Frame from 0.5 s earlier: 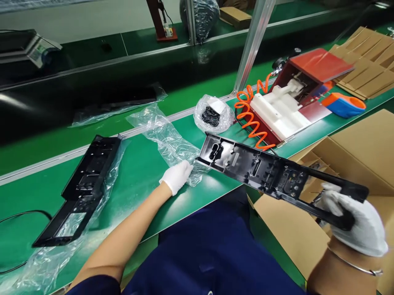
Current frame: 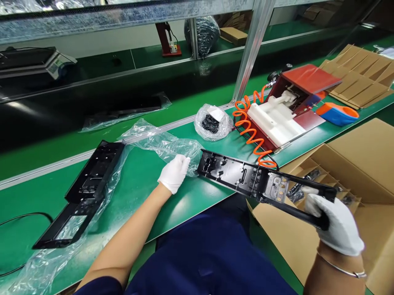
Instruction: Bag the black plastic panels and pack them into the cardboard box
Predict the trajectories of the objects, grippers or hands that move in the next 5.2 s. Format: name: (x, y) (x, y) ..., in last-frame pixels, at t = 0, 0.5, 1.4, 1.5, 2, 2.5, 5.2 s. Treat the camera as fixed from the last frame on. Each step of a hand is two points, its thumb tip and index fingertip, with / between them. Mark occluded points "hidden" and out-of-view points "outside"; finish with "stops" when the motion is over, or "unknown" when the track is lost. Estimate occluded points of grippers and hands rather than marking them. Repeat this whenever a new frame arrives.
long black plastic panel: (262, 184) (276, 185) (239, 178) (238, 180) (218, 169) (194, 167) (300, 188)
clear plastic sleeve bag: (161, 143) (159, 146) (156, 145) (155, 144) (184, 147) (178, 160) (304, 187)
left hand: (186, 159)/(185, 165) (191, 164)/(189, 170) (186, 157)/(186, 162) (187, 158)/(188, 163) (206, 172)/(204, 178) (214, 178)/(212, 185) (231, 207)/(235, 202)
right hand: (305, 193)/(323, 211) (325, 196)/(332, 210) (283, 188)/(282, 188) (280, 188)/(280, 189) (258, 183)/(259, 188) (221, 182)/(225, 183) (296, 187)/(299, 189)

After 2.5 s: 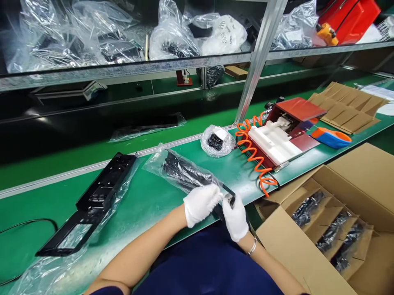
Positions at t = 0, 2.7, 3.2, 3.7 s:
long black plastic panel: (198, 182) (308, 211) hidden hidden
clear plastic sleeve bag: (185, 174) (310, 210) hidden hidden
left hand: (217, 192)/(215, 199) (234, 224)/(238, 219) (313, 252)/(296, 252) (323, 268)/(307, 263)
right hand: (224, 197)/(228, 198) (301, 209)/(304, 211) (281, 198)/(285, 198) (276, 198)/(280, 199)

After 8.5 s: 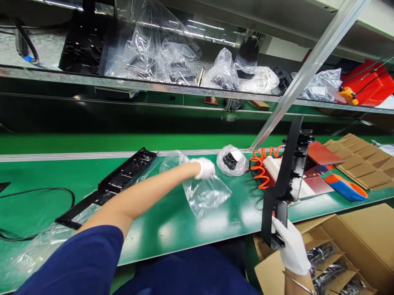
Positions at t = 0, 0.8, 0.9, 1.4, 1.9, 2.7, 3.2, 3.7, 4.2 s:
long black plastic panel: hidden (248, 178) (249, 179) (249, 186) (218, 202) (216, 207) (217, 210) (217, 207) (211, 206)
clear plastic sleeve bag: (200, 187) (202, 209) (203, 210) (201, 200) (205, 197) stops
left hand: (219, 172)/(213, 172) (198, 167)/(189, 172) (199, 165)/(188, 170) (184, 169)/(182, 158) (171, 158)/(178, 152) (159, 180)/(166, 170) (158, 183)/(167, 171) (159, 180)/(166, 171) (147, 177)/(162, 171)

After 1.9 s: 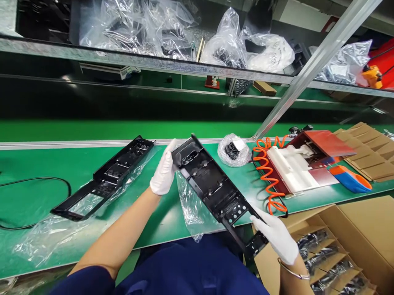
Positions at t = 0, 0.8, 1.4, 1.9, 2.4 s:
long black plastic panel: (219, 193) (217, 201) (217, 203) (217, 200) (211, 200)
left hand: (167, 148)/(175, 140) (153, 173)/(161, 161) (152, 176)/(163, 163) (153, 173)/(162, 163) (139, 169)/(157, 162)
right hand: (249, 218)/(245, 207) (273, 209)/(260, 208) (279, 204)/(261, 209) (281, 205)/(261, 209) (285, 206)/(262, 209)

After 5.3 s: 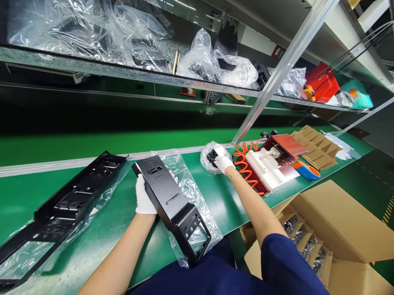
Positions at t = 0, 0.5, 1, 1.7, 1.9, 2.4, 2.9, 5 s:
long black plastic panel: (171, 205) (171, 205) (178, 208) (174, 209) (172, 212) (161, 203) (286, 205) (301, 183)
small black plastic insert: hidden hidden (161, 171) (158, 170) (155, 171) (133, 168) (264, 165) hidden
left hand: (140, 175)/(160, 168) (140, 175)/(163, 168) (149, 174)/(167, 167) (150, 175)/(167, 169) (150, 175)/(167, 170) (117, 177)/(147, 164) (182, 185)/(185, 182) (185, 188)/(187, 185)

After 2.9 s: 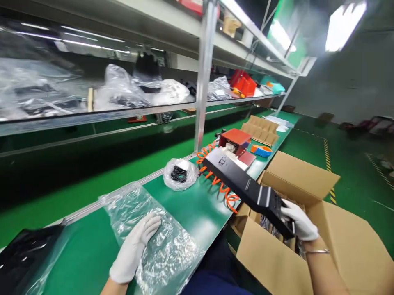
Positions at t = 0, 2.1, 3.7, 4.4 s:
long black plastic panel: (247, 188) (245, 166) stops
left hand: (145, 220)/(152, 214) (150, 221)/(156, 216) (156, 219)/(160, 217) (157, 219)/(161, 217)
right hand: (276, 207)/(270, 203) (236, 152)/(231, 152) (177, 214)/(182, 220) (202, 195)/(198, 192)

